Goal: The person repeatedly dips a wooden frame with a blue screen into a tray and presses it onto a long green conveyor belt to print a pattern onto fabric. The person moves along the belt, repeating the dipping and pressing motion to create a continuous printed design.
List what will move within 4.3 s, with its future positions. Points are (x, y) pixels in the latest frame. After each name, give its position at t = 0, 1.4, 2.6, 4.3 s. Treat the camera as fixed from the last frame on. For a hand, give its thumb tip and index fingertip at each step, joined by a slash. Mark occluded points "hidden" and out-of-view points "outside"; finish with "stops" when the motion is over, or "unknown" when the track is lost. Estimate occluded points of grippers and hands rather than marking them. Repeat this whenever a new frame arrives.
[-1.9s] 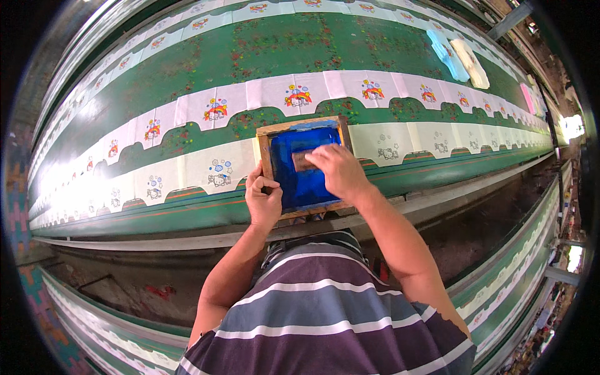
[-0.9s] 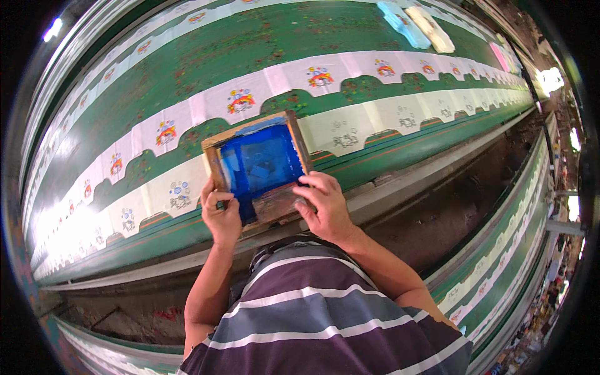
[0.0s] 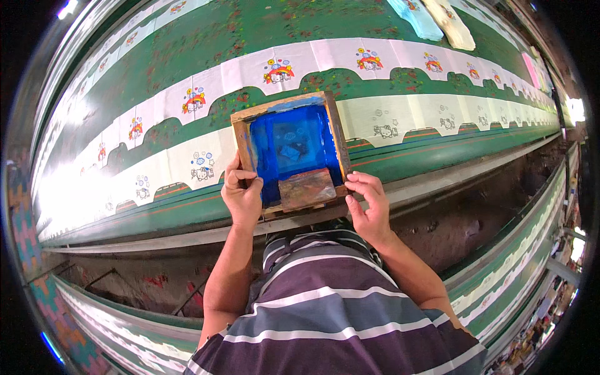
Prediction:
wooden frame with blue screen: (291, 153) (293, 148) (294, 144) (372, 136)
small brown wooden squeegee: (307, 189) (302, 159) (308, 186) (389, 169)
left hand: (258, 177)/(254, 177) (260, 177)/(259, 177) (259, 176)/(258, 170) (341, 163)/(342, 162)
right hand: (346, 199)/(346, 185) (308, 171)/(298, 158) (326, 198)/(327, 178) (399, 179)/(391, 165)

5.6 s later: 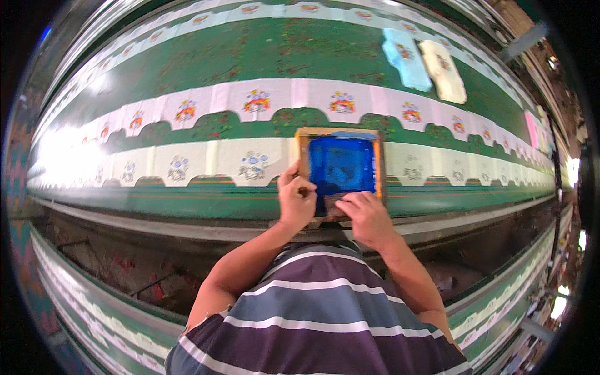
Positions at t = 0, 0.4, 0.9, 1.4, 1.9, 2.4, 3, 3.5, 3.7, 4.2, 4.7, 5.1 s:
wooden frame with blue screen: (340, 172) (349, 170) (401, 174) (392, 174) (395, 175) (396, 177) (416, 173) (416, 173) (416, 173) (408, 174) (423, 170) (449, 176)
small brown wooden squeegee: (343, 204) (356, 208) (407, 206) (413, 205) (415, 206) (411, 173) (411, 190) (415, 204) (417, 205) (412, 205) (423, 205) (450, 203)
left hand: (309, 191)/(311, 189) (313, 190)/(316, 188) (369, 190)/(372, 187) (367, 191)/(368, 189) (370, 192)/(374, 190) (369, 184)/(372, 183) (410, 190)/(418, 175) (530, 297)/(540, 290) (516, 288)/(528, 284) (378, 192)/(381, 168) (391, 187)/(400, 177) (421, 189)/(428, 180)
right hand: (349, 216)/(340, 203) (384, 214)/(390, 199) (433, 217)/(437, 204) (418, 220)/(415, 208) (421, 215)/(416, 204) (421, 182)/(413, 171) (421, 198)/(413, 190) (417, 224)/(416, 207) (420, 224)/(421, 208) (433, 208)/(439, 194) (440, 209)/(446, 195) (465, 208)/(469, 196)

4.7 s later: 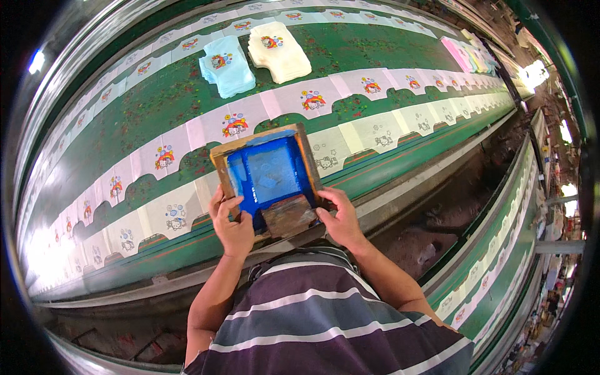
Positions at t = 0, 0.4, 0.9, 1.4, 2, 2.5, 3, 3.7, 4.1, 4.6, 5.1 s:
wooden frame with blue screen: (268, 180) (319, 167) (314, 167) (316, 168) (320, 169) (319, 167) (367, 146) (364, 149) (365, 148) (371, 149) (373, 148)
small brown wooden squeegee: (288, 217) (337, 196) (340, 193) (341, 196) (320, 147) (338, 194) (384, 174) (395, 167) (394, 164) (392, 165) (385, 147)
left hand: (242, 212)/(242, 200) (291, 196)/(290, 184) (290, 198)/(287, 190) (292, 199)/(292, 194) (298, 197)/(301, 193) (294, 197)/(296, 192) (341, 175)/(344, 170) (347, 175)/(346, 170) (348, 174)/(349, 170) (352, 173)/(354, 170) (354, 172)/(356, 169)
right hand: (319, 211)/(320, 191) (366, 191)/(366, 174) (351, 208)/(344, 195) (352, 201)/(340, 191) (335, 149)/(321, 145) (349, 205)/(337, 195) (404, 171)/(404, 157) (407, 180)/(405, 170) (403, 170)/(397, 163) (402, 164)/(393, 160) (396, 153)/(387, 145)

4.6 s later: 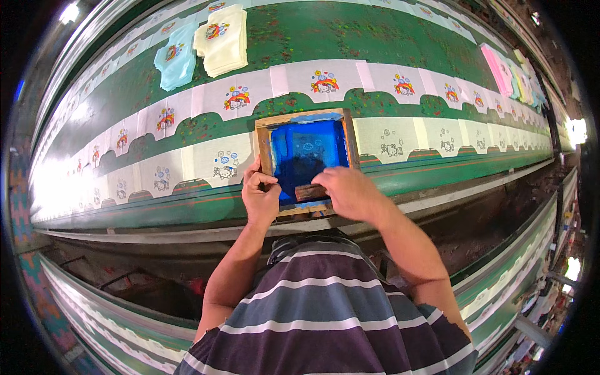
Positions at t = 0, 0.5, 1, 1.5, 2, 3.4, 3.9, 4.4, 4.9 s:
wooden frame with blue screen: (307, 162) (308, 162) (314, 161) (307, 161) (361, 149) (378, 149) (377, 149) (379, 150) (395, 146)
small brown wooden squeegee: (314, 191) (311, 167) (310, 147) (314, 201) (375, 186) (403, 184) (393, 123) (398, 177) (412, 180)
left hand: (275, 185)/(274, 183) (278, 185)/(277, 183) (285, 183)/(286, 181) (280, 181)/(279, 164) (328, 170)/(334, 159) (349, 169)/(351, 165) (351, 168)/(355, 166) (350, 170)/(354, 166) (359, 166)/(365, 162)
right hand: (330, 195)/(319, 185) (327, 177)/(315, 165) (332, 151)/(318, 145) (329, 211)/(323, 198) (399, 189)/(404, 176) (408, 190)/(399, 178) (399, 126)/(390, 117) (405, 183)/(395, 173) (430, 181)/(433, 168)

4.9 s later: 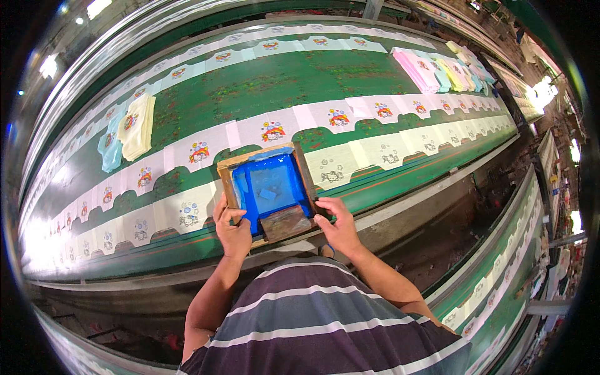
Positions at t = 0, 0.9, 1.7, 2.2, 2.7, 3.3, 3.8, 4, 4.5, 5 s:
wooden frame with blue screen: (269, 193) (327, 178) (325, 182) (330, 178) (330, 176) (345, 170) (381, 163) (383, 161) (378, 165) (376, 165)
small brown wooden squeegee: (285, 223) (346, 203) (347, 206) (329, 159) (342, 194) (362, 199) (397, 185) stops
left hand: (245, 219)/(245, 214) (295, 205)/(294, 201) (301, 205)/(301, 204) (307, 203)/(310, 202) (310, 201)/(312, 198) (320, 193)/(325, 188) (356, 184)/(358, 179) (356, 185)/(358, 180) stops
right hand: (316, 218)/(317, 204) (372, 203)/(371, 192) (358, 212)/(343, 202) (342, 164)/(329, 158) (354, 196)/(339, 192) (385, 193)/(385, 180) (418, 184)/(417, 173) (419, 184)/(419, 174) (404, 188)/(396, 181) (407, 189)/(398, 180)

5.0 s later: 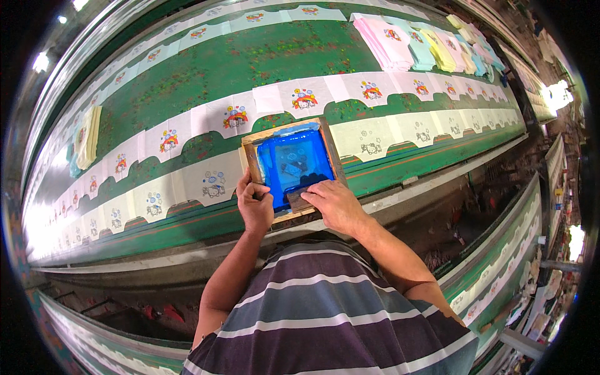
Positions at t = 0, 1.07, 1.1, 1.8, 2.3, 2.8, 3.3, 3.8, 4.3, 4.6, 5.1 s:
wooden frame with blue screen: (292, 169) (296, 173) (295, 169) (353, 150) (363, 147) (348, 149) (353, 149) (365, 151) (364, 154) (369, 148) (412, 139)
small brown wooden squeegee: (305, 199) (304, 200) (305, 198) (373, 180) (385, 176) (374, 176) (378, 172) (368, 130) (381, 179) (385, 178) (426, 164)
left hand: (267, 194)/(267, 191) (269, 195)/(270, 193) (269, 194)/(269, 192) (324, 174)/(327, 169) (326, 172)/(326, 168) (324, 172)/(325, 167) (332, 174)/(333, 170) (342, 175)/(345, 173) (343, 177)/(346, 173) (341, 174)/(346, 170) (388, 159)/(393, 154)
right hand: (321, 206)/(306, 195) (318, 205)/(303, 196) (318, 206)/(304, 197) (392, 177)/(393, 165) (403, 177)/(405, 167) (376, 182)/(369, 176) (384, 175)/(374, 169) (379, 136)/(364, 129) (391, 187)/(379, 177) (404, 173)/(404, 159) (442, 163)/(442, 152)

